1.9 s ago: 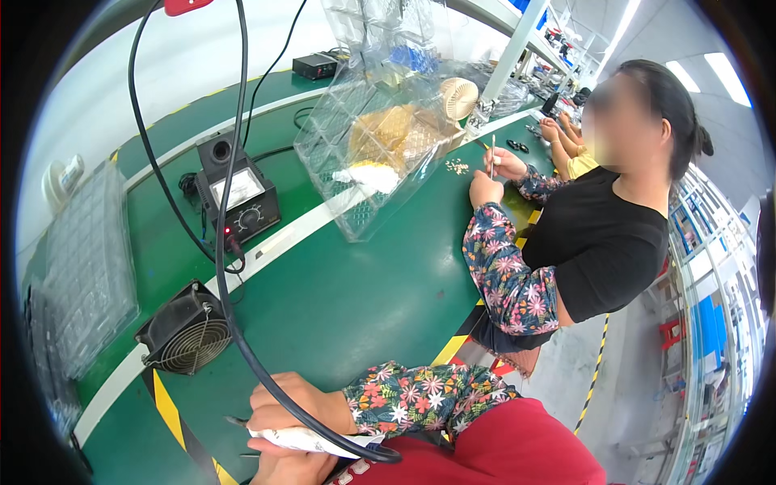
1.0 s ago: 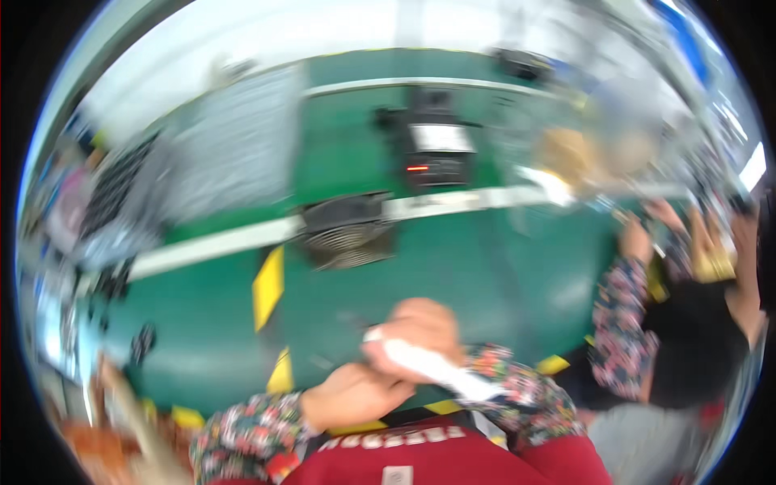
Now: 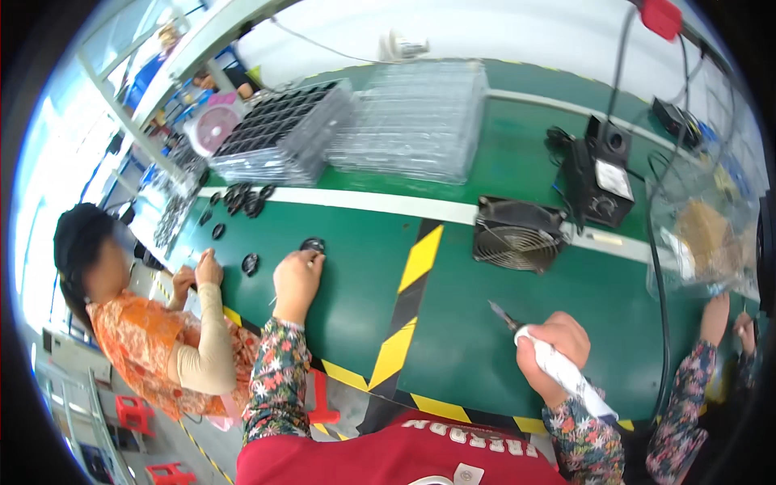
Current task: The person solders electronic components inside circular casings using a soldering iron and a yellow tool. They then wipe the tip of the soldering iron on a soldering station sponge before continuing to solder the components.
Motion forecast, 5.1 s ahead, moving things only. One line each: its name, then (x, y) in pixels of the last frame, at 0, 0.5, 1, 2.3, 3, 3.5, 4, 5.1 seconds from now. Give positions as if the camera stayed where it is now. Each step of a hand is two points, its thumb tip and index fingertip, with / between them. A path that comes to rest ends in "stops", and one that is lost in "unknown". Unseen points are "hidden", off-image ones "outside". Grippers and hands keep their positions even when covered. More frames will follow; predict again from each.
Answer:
white-handled soldering iron: (552, 360) (576, 348) (580, 326) (577, 338) (574, 341) (572, 344) (571, 343) (579, 333)
yellow-handled pick tool: (274, 299) (411, 307) (452, 303) (459, 321) (459, 315) (459, 316) (461, 317) (465, 316)
round black casing: (313, 249) (496, 315) stops
left hand: (327, 256)/(320, 256) (492, 336)/(496, 324) (498, 298)/(510, 278) (496, 311)/(481, 316) (494, 303)/(482, 315) stops
right hand: (527, 338)/(540, 333) (546, 320)/(557, 320) (548, 301)/(556, 305) (537, 314)/(546, 320) (534, 317)/(544, 321) (530, 318)/(542, 322) (530, 319)/(543, 323) (544, 313)/(555, 323)

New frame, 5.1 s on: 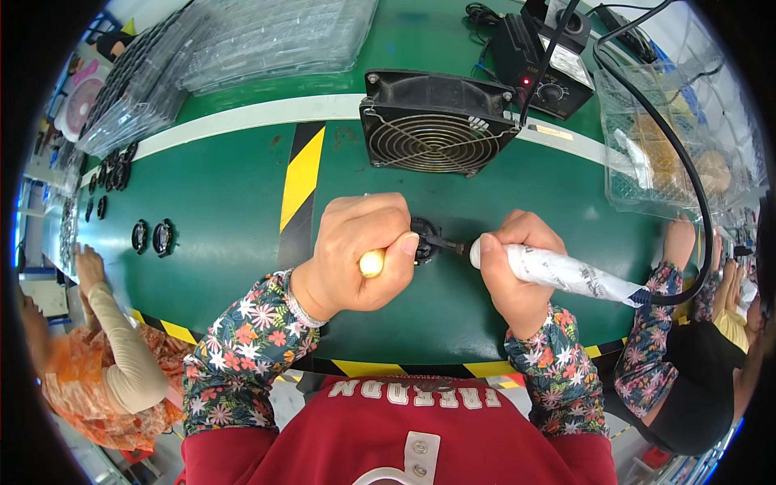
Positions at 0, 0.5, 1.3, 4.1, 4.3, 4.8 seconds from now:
white-handled soldering iron: (540, 266) (538, 269) (537, 272) (527, 289) (522, 287) (541, 291)
right hand: (487, 239)/(504, 252) (486, 239)/(503, 255) (485, 240)/(502, 256) (467, 256)/(486, 264) (466, 256)/(486, 266) (488, 239)/(507, 244)

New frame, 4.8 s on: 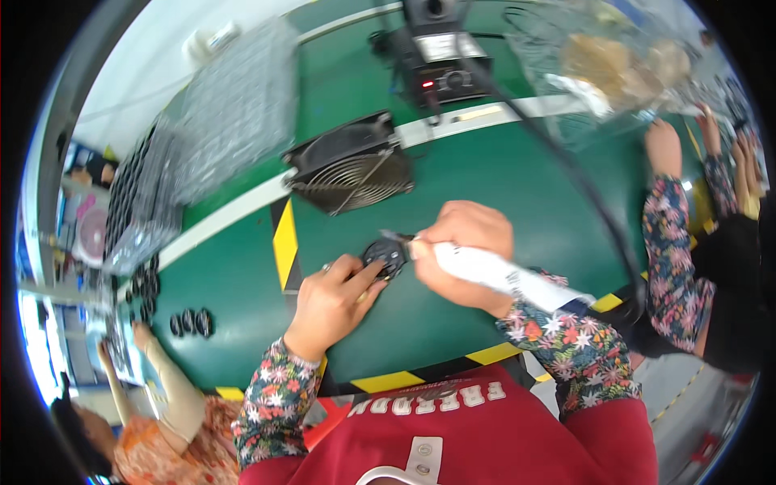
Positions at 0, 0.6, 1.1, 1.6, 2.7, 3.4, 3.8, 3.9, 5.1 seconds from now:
white-handled soldering iron: (487, 269) (472, 273) (488, 246) (480, 252) (478, 259) (468, 264) (484, 254) (483, 255) (475, 265)
yellow-handled pick tool: (363, 295) (357, 290) (227, 375) (249, 336) (328, 306) (322, 302) (329, 292) (329, 287) (326, 297)
round black casing: (204, 323) (204, 323) (204, 323) (298, 279) (375, 261) stops
left hand: (383, 290)/(384, 270) (462, 316)/(455, 299) (240, 305)/(231, 310) (314, 296)/(308, 281) (365, 288)/(351, 289) (359, 272)/(352, 286) (359, 264)/(354, 277) (363, 259)/(352, 272) (359, 266)/(350, 279)
right hand: (418, 243)/(433, 241) (413, 242)/(425, 239) (451, 227)/(460, 227) (434, 235)/(445, 235) (419, 249)/(431, 247) (405, 257)/(424, 255) (417, 251)/(436, 251) (422, 251)/(439, 251) (411, 258)/(424, 256)

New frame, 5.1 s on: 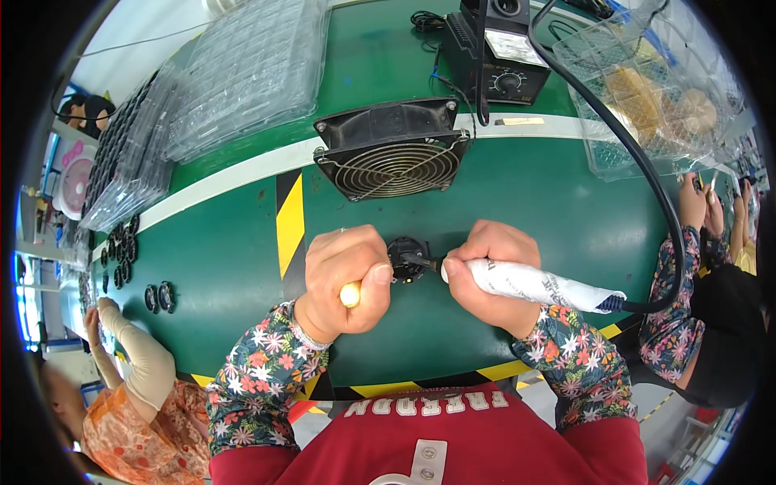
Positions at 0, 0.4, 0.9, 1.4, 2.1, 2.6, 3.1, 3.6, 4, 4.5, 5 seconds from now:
white-handled soldering iron: (519, 280) (514, 300) (512, 294) (518, 291) (531, 283) (525, 284) (522, 291) (523, 285) (530, 269) (529, 277) (530, 278)
yellow-handled pick tool: (350, 295) (349, 294) (350, 293) (355, 291) (361, 290) (364, 290) (363, 291) (363, 287) (368, 284) stops
right hand: (450, 262)/(467, 262) (450, 273)/(464, 277) (451, 270)/(464, 273) (453, 268)/(470, 272) (465, 261)/(484, 267) (465, 261)/(484, 264) (463, 266)/(484, 270) (464, 261)/(485, 267) (474, 255)/(494, 261) stops

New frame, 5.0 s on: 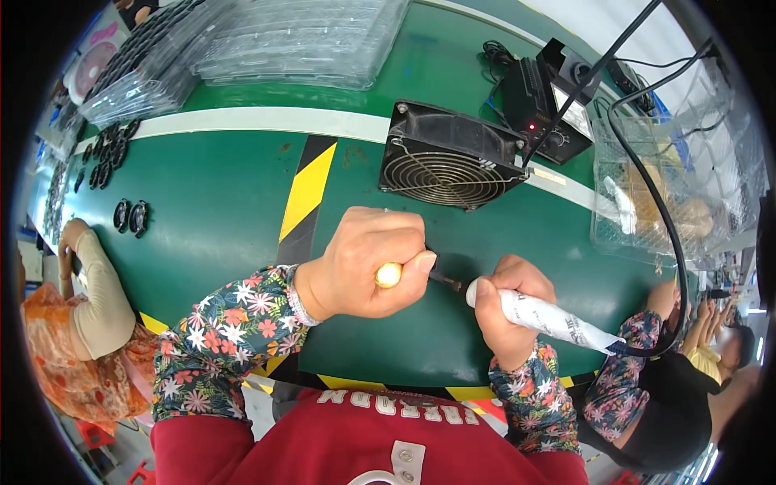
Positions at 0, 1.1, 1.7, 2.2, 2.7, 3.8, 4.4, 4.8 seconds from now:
white-handled soldering iron: (531, 313) (525, 311) (532, 301) (528, 289) (533, 292) (486, 264) (531, 297) (528, 295)
yellow-handled pick tool: (388, 275) hidden (339, 265) (381, 277) (445, 323) hidden (372, 283) (357, 273)
round black casing: (139, 217) (139, 217) (139, 217) (139, 217) (139, 217) (212, 179) (411, 252) (411, 261)
right hand: (484, 281)/(498, 292) (477, 281)/(491, 291) (488, 269)/(499, 279) (487, 260)/(510, 257) (486, 270)/(508, 261) (454, 254)/(464, 252) (489, 267)/(492, 265) (488, 269)/(493, 269)

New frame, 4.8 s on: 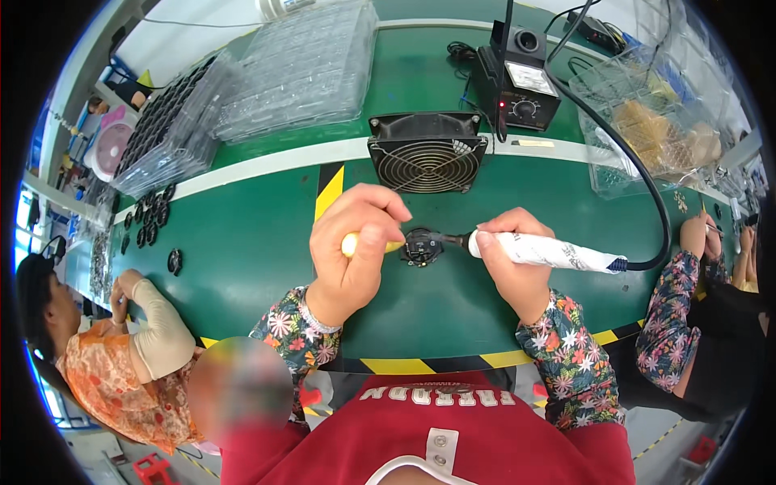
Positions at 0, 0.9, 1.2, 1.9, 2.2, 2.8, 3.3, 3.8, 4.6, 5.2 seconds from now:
white-handled soldering iron: (530, 250) (529, 256) (523, 260) (522, 260) (521, 263) (520, 266) (525, 264) (522, 268) (517, 273) (526, 262)
yellow-handled pick tool: (361, 245) (378, 259) (380, 263) (374, 262) stops
left hand: (387, 219)/(403, 228) (422, 244)/(405, 249) (425, 243)/(407, 252) (415, 237)/(399, 251) stops
right hand: (486, 234)/(492, 234) (474, 242)/(487, 241) (468, 246)/(476, 242) (465, 247)/(476, 241) (466, 249)/(476, 245) (463, 248)/(475, 246) (466, 245)/(480, 246) (460, 247)/(473, 251) (456, 253)/(468, 251) (469, 244)/(481, 246)

